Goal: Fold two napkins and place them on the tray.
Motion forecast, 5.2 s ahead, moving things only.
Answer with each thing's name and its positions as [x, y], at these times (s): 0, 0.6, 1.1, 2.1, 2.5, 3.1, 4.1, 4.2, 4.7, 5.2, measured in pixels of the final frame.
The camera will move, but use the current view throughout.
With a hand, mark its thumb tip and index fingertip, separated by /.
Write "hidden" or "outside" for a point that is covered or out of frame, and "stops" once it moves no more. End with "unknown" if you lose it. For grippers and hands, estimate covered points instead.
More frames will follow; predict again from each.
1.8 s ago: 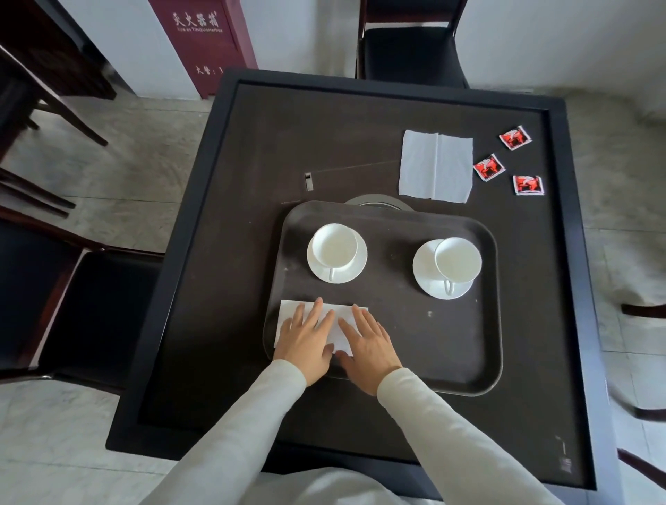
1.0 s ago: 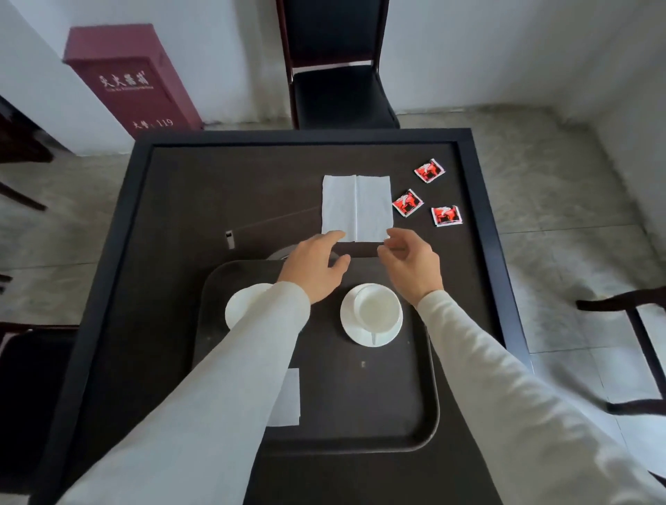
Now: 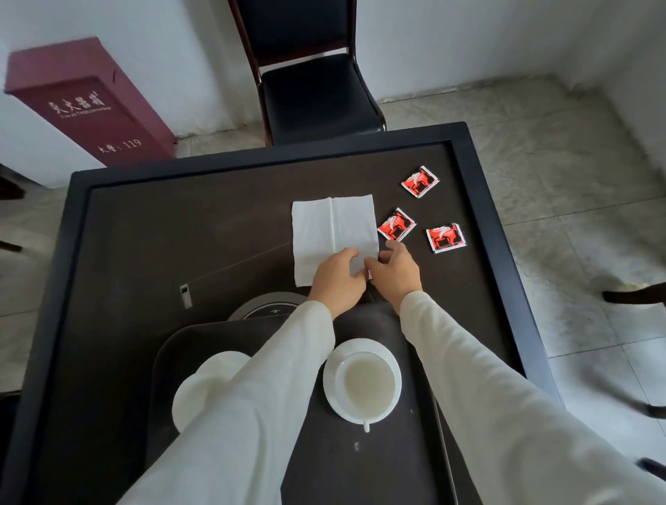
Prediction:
white paper napkin: [334, 237] [321, 222] [316, 238] [312, 242] [319, 248] [254, 363] outside outside outside [225, 499]
left hand: [366, 268]/[357, 249] [337, 231]/[331, 233] [297, 249]/[291, 241] [290, 260]/[292, 230] [302, 247]/[300, 239] [108, 413]/[100, 483] outside outside outside outside/[159, 488]
right hand: [368, 260]/[387, 242] [341, 246]/[335, 239] [321, 250]/[322, 239] [301, 231]/[309, 240] [323, 217]/[323, 240] [301, 342]/[286, 331] [240, 478]/[241, 503] [246, 480]/[249, 495] [268, 488]/[268, 484] [272, 474]/[277, 466]

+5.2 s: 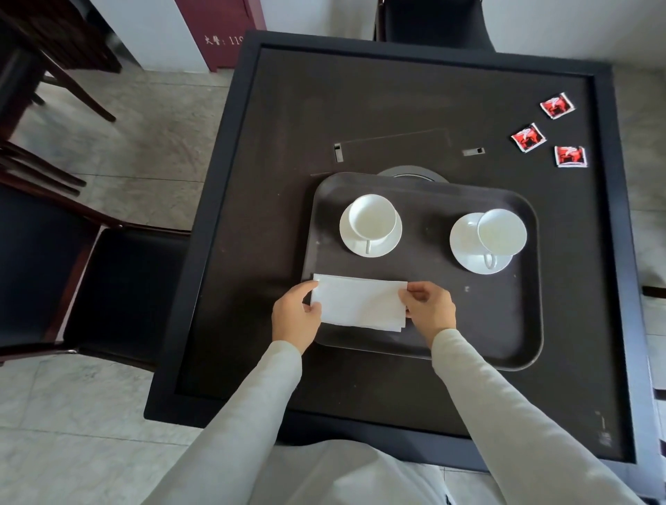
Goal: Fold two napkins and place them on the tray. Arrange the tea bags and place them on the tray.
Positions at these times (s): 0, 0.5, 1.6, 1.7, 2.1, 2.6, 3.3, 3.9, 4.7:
red tea bag packet: [570, 156] [570, 156] [570, 156] [570, 156] [570, 156] [573, 155] [544, 145] [512, 134] [514, 134]
left hand: [315, 302]/[312, 280] [314, 303]/[312, 286] [482, 188]/[479, 181] [515, 188]/[508, 179] [561, 154]/[555, 153] [553, 145]/[552, 145] [545, 135]/[539, 131] [512, 128]/[513, 118] [511, 123]/[514, 117]
right hand: [402, 291]/[404, 288] [400, 293]/[403, 290] [570, 214]/[569, 215] [590, 207]/[586, 209] [599, 187]/[596, 186] [562, 157]/[587, 162] [548, 147]/[556, 130] [530, 142]/[554, 129] [545, 133]/[550, 130]

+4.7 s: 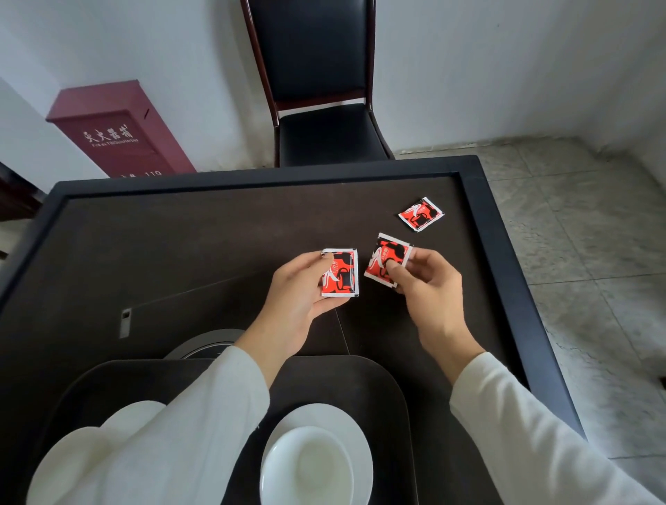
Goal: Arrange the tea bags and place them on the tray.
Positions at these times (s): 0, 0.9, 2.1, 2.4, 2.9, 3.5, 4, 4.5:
red tea bag packet: [387, 260] [370, 271] [376, 283] [387, 284] [380, 312] hidden hidden hidden
red tea bag packet: [420, 214] [416, 214] [437, 229] [439, 225] [391, 280] [321, 326] [215, 451] outside
left hand: [332, 258]/[329, 252] [373, 261]/[370, 248] [383, 271]/[380, 259] [395, 277]/[391, 262] [372, 278]/[379, 272] [279, 341]/[303, 332] outside outside
right hand: [390, 262]/[398, 256] [428, 224]/[421, 214] [444, 236]/[441, 227] [449, 241]/[457, 219] [397, 276]/[399, 263] [281, 385]/[296, 351] outside outside

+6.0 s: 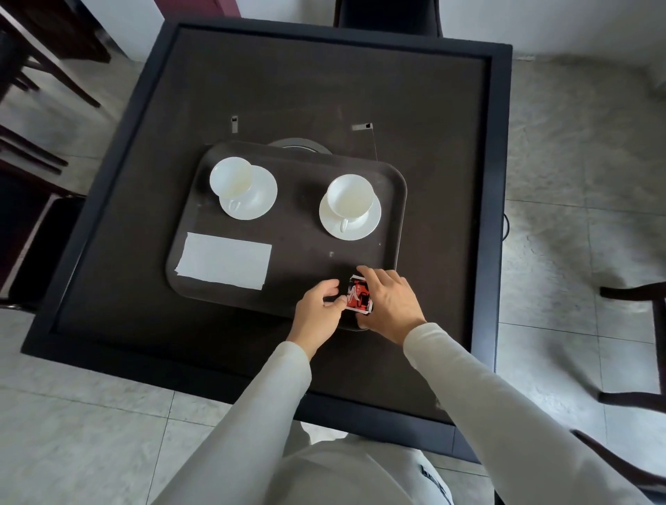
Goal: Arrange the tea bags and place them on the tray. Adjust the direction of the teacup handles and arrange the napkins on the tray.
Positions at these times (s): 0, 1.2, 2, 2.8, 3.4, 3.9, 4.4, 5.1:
left hand: [343, 295]/[337, 276] [214, 199]/[223, 195] [204, 192]/[200, 178] [206, 159]/[213, 149] [206, 165]/[210, 151] [216, 135]/[224, 121] [363, 152]/[371, 169] [322, 190]/[326, 177]
right hand: [358, 318]/[361, 266] [213, 144]/[214, 139] [230, 150]/[231, 159] [245, 195]/[243, 200] [247, 191]/[249, 192] [306, 211]/[300, 205] [330, 221]/[358, 208] [345, 182]/[378, 172]

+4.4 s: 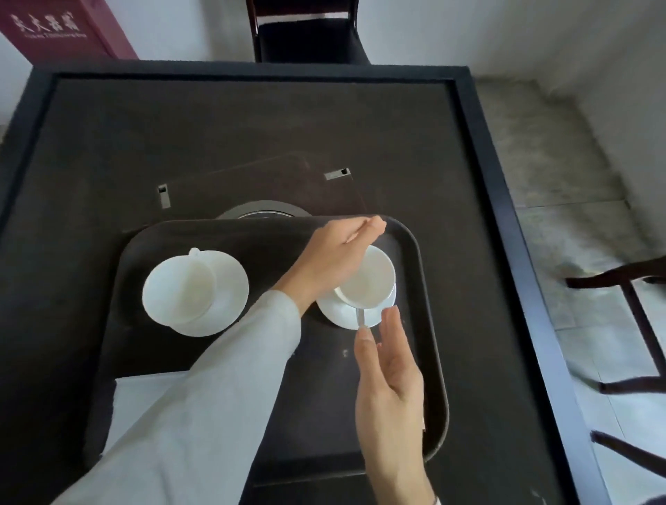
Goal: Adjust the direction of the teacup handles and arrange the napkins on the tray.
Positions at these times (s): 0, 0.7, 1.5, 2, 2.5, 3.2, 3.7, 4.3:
left hand: [379, 217]/[389, 235] [338, 284]/[334, 259] [362, 336]/[346, 301] [367, 334]/[347, 296] [365, 339]/[343, 302] [356, 356]/[334, 313] [150, 358]/[134, 328] [162, 320]/[160, 283]
right hand: [364, 330]/[392, 296] [375, 269]/[402, 239] [398, 243]/[414, 215] [403, 239]/[409, 212] [396, 241]/[402, 213] [422, 251]/[428, 218] [247, 349]/[259, 293] [175, 318]/[194, 280]

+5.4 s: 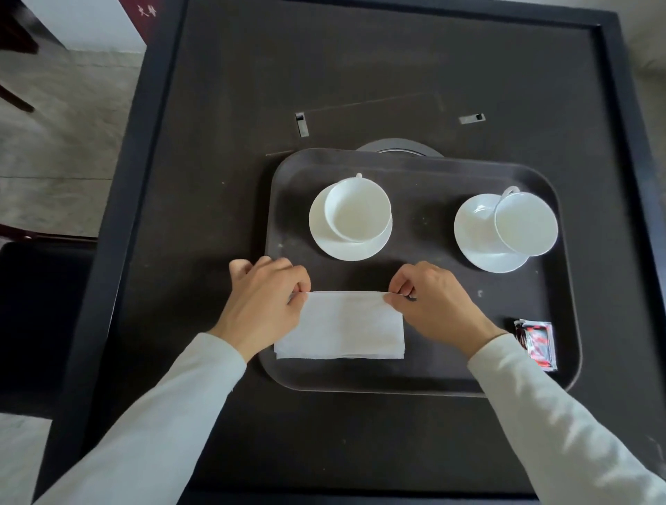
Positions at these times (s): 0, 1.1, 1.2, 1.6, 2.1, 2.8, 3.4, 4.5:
white paper napkin: [341, 325] [349, 320] [351, 322] [349, 323] [351, 328] [352, 328] [354, 326] [371, 319]
left hand: [298, 289]/[305, 293] [334, 336]/[317, 291] [333, 341]/[326, 299] [314, 368]/[312, 348] [299, 373]/[304, 373] [310, 299]/[310, 296] [307, 307]/[306, 291] [377, 349]/[369, 300]
right hand: [388, 293]/[393, 293] [351, 330]/[383, 275] [364, 332]/[384, 280] [402, 349]/[405, 341] [405, 356]/[408, 354] [412, 305]/[414, 296] [409, 294]/[412, 285] [396, 326]/[412, 278]

